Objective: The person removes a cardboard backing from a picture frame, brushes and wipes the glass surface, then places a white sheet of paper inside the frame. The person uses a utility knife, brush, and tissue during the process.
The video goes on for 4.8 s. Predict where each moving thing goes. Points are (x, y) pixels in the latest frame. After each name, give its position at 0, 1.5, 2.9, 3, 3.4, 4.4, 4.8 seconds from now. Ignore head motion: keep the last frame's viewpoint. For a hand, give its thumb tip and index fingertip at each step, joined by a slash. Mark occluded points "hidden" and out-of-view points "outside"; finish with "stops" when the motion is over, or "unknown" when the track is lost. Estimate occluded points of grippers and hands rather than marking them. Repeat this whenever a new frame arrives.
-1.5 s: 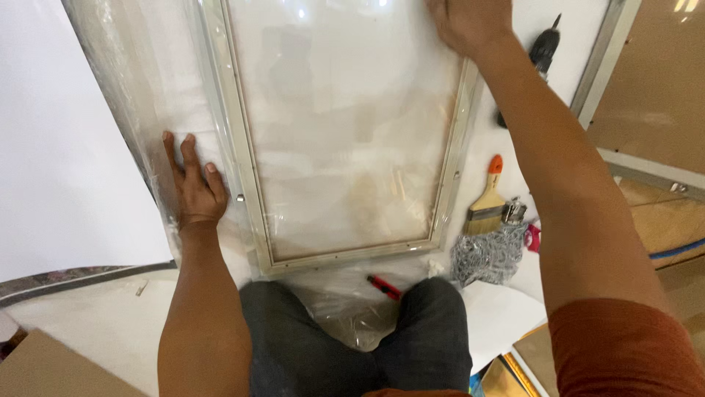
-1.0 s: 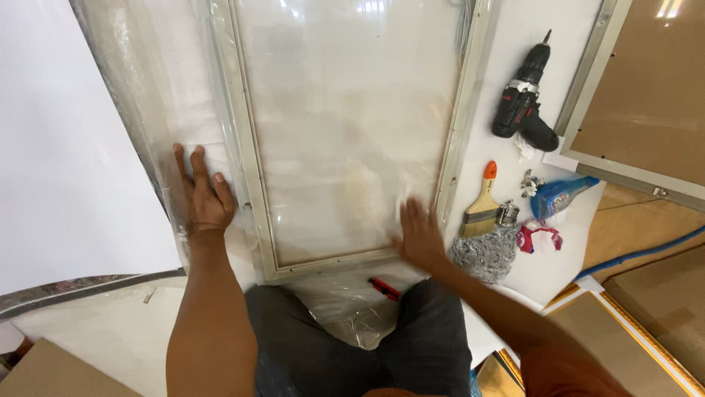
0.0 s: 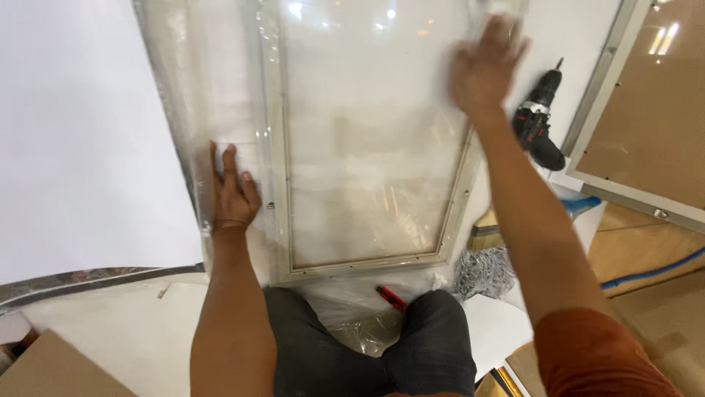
crumpled white tissue: (496, 11) (473, 84) (443, 161) (394, 167) (395, 192) (372, 239) (382, 228)
left hand: (243, 170)/(231, 143) (241, 175)/(229, 147) (241, 174)/(229, 147) (242, 173)/(230, 146) (239, 170)/(228, 146) (240, 178)/(229, 152) (256, 205)/(244, 178)
right hand: (457, 45)/(493, 13) (438, 109)/(471, 87) (401, 188)/(429, 166) (364, 198)/(385, 171) (376, 227)/(385, 201) (354, 270)/(369, 248) (383, 264)/(389, 243)

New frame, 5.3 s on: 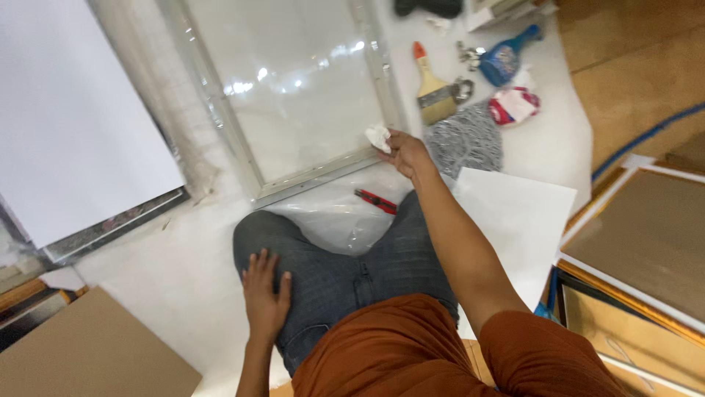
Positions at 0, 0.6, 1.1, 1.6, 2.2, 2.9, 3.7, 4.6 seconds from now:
crumpled white tissue: (378, 138) (412, 125) stops
portrait photo print with white back: hidden hidden hidden hidden (19, 189) (76, 210) (80, 205) (78, 201)
large white paper sheet: (72, 116) (72, 116) (72, 116) (72, 116) (58, 106) (46, 165) (25, 164) (25, 164)
left hand: (290, 271)/(274, 249) (266, 252)/(232, 237) (210, 205)/(190, 205) (137, 179)/(148, 175) (13, 116)/(30, 113) (111, 181)/(130, 175) (122, 172)/(144, 200) (117, 188)/(118, 177)
right hand: (388, 138)/(384, 127) (447, 177)/(440, 187) (380, 238)/(385, 212) (386, 236)/(389, 218) (387, 234)/(389, 217) (385, 233)/(387, 216) stops

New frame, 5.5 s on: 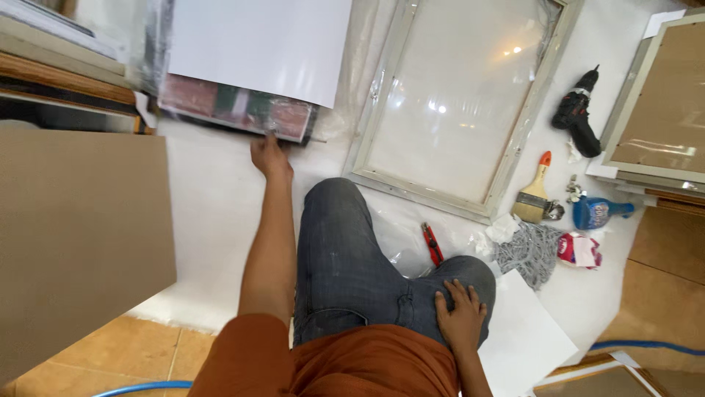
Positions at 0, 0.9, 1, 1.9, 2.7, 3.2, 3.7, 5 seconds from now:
crumpled white tissue: (502, 228) (502, 228) (502, 228) (502, 228) (502, 228) (502, 228) (502, 228) (475, 218)
portrait photo print with white back: (237, 108) (245, 111) (251, 118) (248, 241) (174, 119) (243, 180) hidden (246, 150)
left hand: (271, 133)/(268, 139) (275, 147)/(276, 156) (278, 151)/(280, 160) (260, 309)/(255, 293) (128, 289)/(123, 297) (93, 327)/(64, 322) unknown
right hand: (437, 294)/(445, 282) (442, 300)/(450, 286) (442, 299)/(451, 286) (346, 299)/(325, 284) unknown

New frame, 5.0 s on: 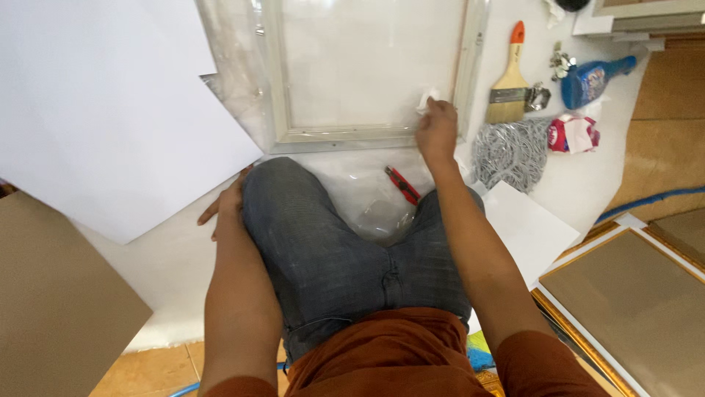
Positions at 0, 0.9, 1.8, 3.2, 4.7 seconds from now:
crumpled white tissue: (426, 101) (342, 116) (337, 119) (403, 103) (299, 112)
left hand: (245, 164)/(203, 216) (242, 163)/(202, 225) (245, 170)/(206, 224) (240, 179)/(238, 200) (271, 60)/(223, 42)
right hand: (428, 116)/(430, 99) (299, 138)/(319, 113) (313, 141)/(324, 117) (385, 124)/(390, 107) (289, 145)/(296, 123)

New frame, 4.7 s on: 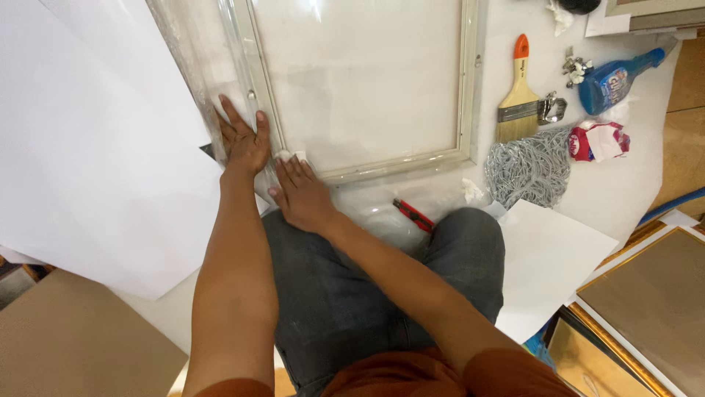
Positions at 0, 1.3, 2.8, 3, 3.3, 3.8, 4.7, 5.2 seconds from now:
crumpled white tissue: (291, 157) (458, 47) hidden hidden (344, 104) (528, 176) (618, 177) (618, 177)
portrait photo print with white back: (94, 176) (94, 176) (94, 176) (94, 176) (94, 176) (94, 176) (89, 177) outside
left hand: (262, 107)/(217, 93) (270, 107)/(222, 91) (294, 118)/(224, 82) (295, 121)/(223, 85) (298, 127)/(227, 92) (248, 192)/(239, 182) (178, 210)/(189, 198) outside
right hand: (290, 182)/(295, 159) (392, 72)/(416, 50) unknown

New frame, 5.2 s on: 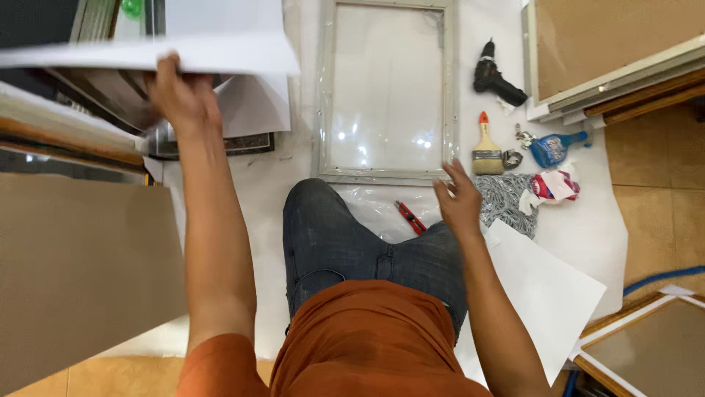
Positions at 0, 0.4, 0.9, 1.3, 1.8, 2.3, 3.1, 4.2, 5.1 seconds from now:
portrait photo print with white back: (154, 61) (266, 92) (400, 130) (390, 150) (390, 160) (389, 159) (392, 166) (386, 166) (382, 132)
right hand: (436, 182)/(445, 165) (442, 152)/(447, 130) (462, 196)/(448, 193) (448, 208)/(442, 206) (452, 208)/(444, 209) (461, 216)/(456, 212) (470, 223)/(464, 219) (427, 228)/(421, 228) (420, 198)/(415, 200)

